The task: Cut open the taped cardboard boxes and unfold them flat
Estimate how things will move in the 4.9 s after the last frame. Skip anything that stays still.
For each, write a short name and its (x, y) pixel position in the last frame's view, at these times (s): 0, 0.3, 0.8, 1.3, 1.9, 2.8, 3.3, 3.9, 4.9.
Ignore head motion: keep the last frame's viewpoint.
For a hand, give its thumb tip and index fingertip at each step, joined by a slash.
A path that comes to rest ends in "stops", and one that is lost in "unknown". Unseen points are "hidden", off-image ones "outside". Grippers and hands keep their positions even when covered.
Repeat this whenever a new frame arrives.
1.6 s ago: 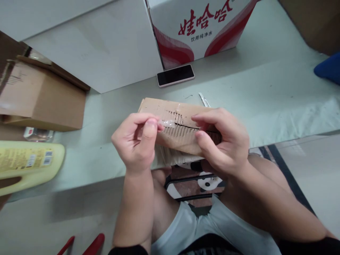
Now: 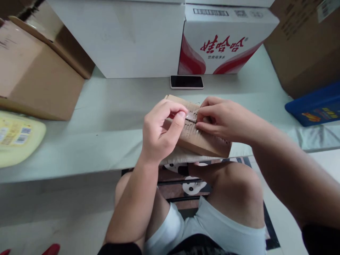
left hand: (183, 113)/(188, 119) (182, 113)/(188, 121) (181, 113)/(186, 119) (181, 113)/(187, 117) (189, 114)/(196, 114) (188, 129)/(194, 124) (189, 137)/(193, 124) (185, 127)/(188, 115) (184, 127)/(188, 124)
right hand: (198, 123)/(202, 129) (198, 126)/(198, 118) (200, 119)/(205, 119) (206, 119)/(205, 122) (208, 120)/(204, 123) stops

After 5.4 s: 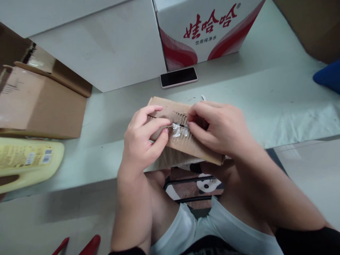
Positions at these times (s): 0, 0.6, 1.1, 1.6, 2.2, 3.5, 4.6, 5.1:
small brown cardboard box: (183, 130) (183, 131) (189, 129) (189, 128) (192, 129) (193, 129) (190, 132) (191, 132)
white utility knife: (204, 98) (204, 98) (204, 98) (223, 103) (212, 135) (209, 134) (224, 127) (229, 125)
left hand: (164, 128)/(171, 125) (160, 125)/(165, 112) (152, 120)/(158, 114) (153, 119)/(158, 114) (154, 120)/(160, 115) (155, 118)/(161, 112) (155, 120)/(153, 117) (155, 122)/(150, 118)
right hand: (194, 122)/(189, 123) (187, 126)/(180, 125) (235, 106)/(230, 110) (221, 120)/(219, 118) (228, 137)/(217, 134) (230, 137)/(219, 135) unknown

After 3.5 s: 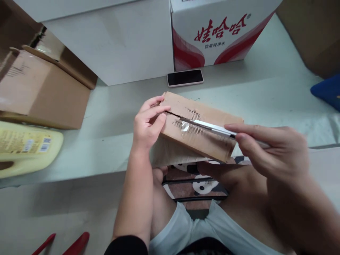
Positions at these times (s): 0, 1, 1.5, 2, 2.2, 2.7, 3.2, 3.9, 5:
small brown cardboard box: (200, 127) (197, 129) (198, 129) (199, 129) (199, 129) (199, 129) (195, 129) (190, 134) (189, 131)
white utility knife: (220, 130) (232, 126) (237, 124) (243, 126) (239, 134) (230, 110) (218, 105) stops
left hand: (163, 114)/(169, 108) (165, 115)/(162, 111) (165, 116)/(160, 112) (164, 115)/(160, 112) (164, 115)/(160, 112) (165, 116)/(160, 112) (165, 118)/(159, 114) (165, 124)/(159, 121) (177, 129)/(169, 129)

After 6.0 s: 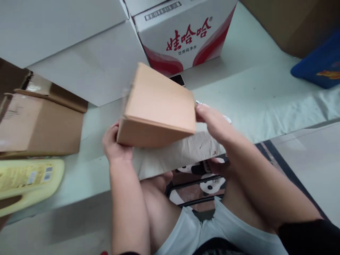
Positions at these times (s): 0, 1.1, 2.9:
small brown cardboard box: (158, 108) (129, 91) (157, 91)
white utility knife: (215, 112) (201, 103) hidden
left hand: (118, 125)/(122, 124) (116, 124)/(134, 110) (142, 121)/(153, 118)
right hand: (195, 105)/(183, 110) (204, 108)/(200, 111) (189, 115)/(183, 101)

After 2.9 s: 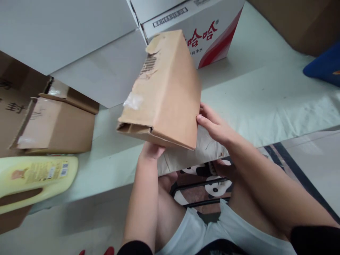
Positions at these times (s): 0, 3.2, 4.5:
small brown cardboard box: (165, 94) (157, 120) (275, 14)
left hand: (150, 122)/(160, 119) (114, 130)/(131, 124) (123, 121)/(129, 122)
right hand: (195, 116)/(189, 102) (199, 116)/(198, 110) (275, 60)/(274, 61)

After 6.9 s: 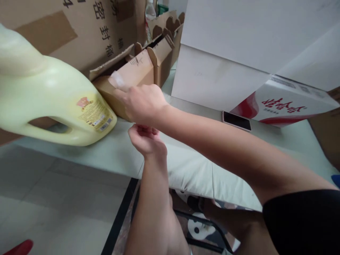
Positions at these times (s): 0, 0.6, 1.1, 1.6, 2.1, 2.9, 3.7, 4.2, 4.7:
white utility knife: (260, 172) (260, 172) (260, 172) (260, 172) (260, 172) hidden (256, 162) (297, 175) (295, 195)
small brown cardboard box: (127, 81) (220, 134) (242, 162) (250, 156) (254, 138) (261, 139) (249, 154) (248, 144) (251, 147)
left hand: (133, 124)/(139, 132) (146, 118)/(148, 117) (233, 137)/(233, 127) (222, 137)/(221, 131) (236, 133)/(219, 129) (235, 131)/(232, 137) (238, 142)/(243, 134) (241, 140)/(242, 130) (243, 142)/(243, 131)
right hand: (124, 99)/(118, 99) (251, 140)/(252, 126) (284, 171)/(271, 162) (287, 177)/(273, 152) unknown

